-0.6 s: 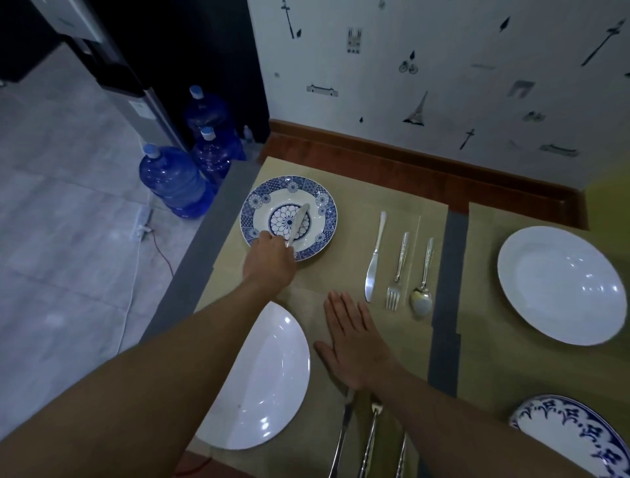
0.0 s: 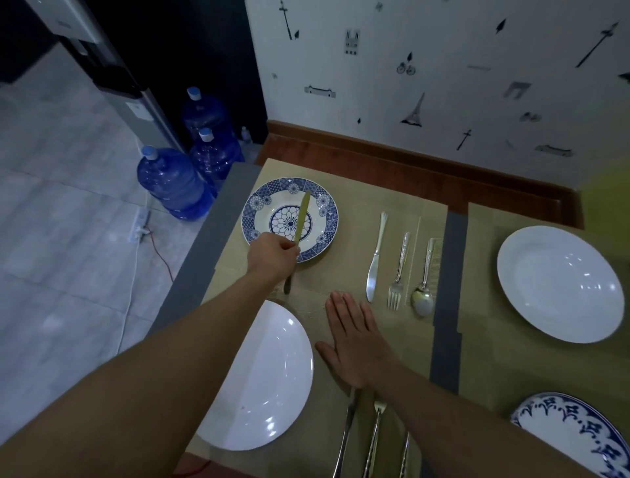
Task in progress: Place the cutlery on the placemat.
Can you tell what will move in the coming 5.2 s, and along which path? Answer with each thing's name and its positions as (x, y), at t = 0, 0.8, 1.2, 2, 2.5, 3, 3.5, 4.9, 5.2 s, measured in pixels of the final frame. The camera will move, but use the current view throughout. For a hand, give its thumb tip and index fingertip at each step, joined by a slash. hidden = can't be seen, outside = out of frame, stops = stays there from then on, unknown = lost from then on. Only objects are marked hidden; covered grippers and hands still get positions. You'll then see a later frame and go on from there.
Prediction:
silver table knife: (296, 242) (409, 294) (517, 345) outside outside outside outside outside outside
left hand: (296, 244)/(294, 245) (413, 303)/(411, 300) (520, 356)/(521, 360) outside outside outside outside outside outside
right hand: (322, 344)/(334, 309) (440, 351)/(447, 312) (561, 391)/(567, 352) outside outside outside outside outside outside

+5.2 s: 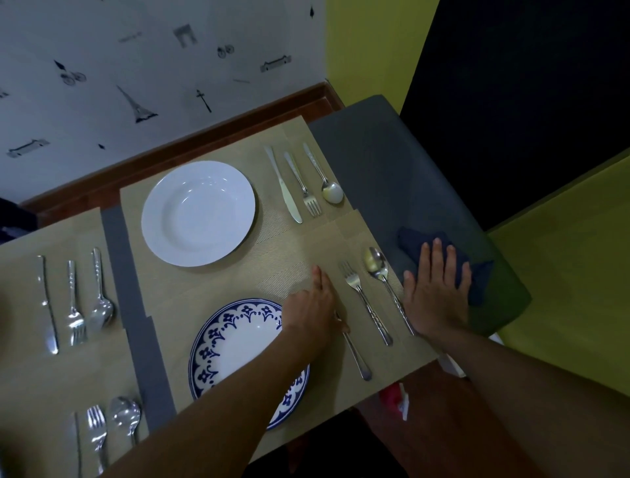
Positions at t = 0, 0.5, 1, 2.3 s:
left hand: (342, 320)/(326, 260) (357, 321)/(330, 255) (368, 312)/(352, 258) (289, 257)/(280, 220)
right hand: (411, 270)/(431, 247) (410, 270)/(431, 247) (410, 271)/(431, 247) (354, 228)/(367, 204)

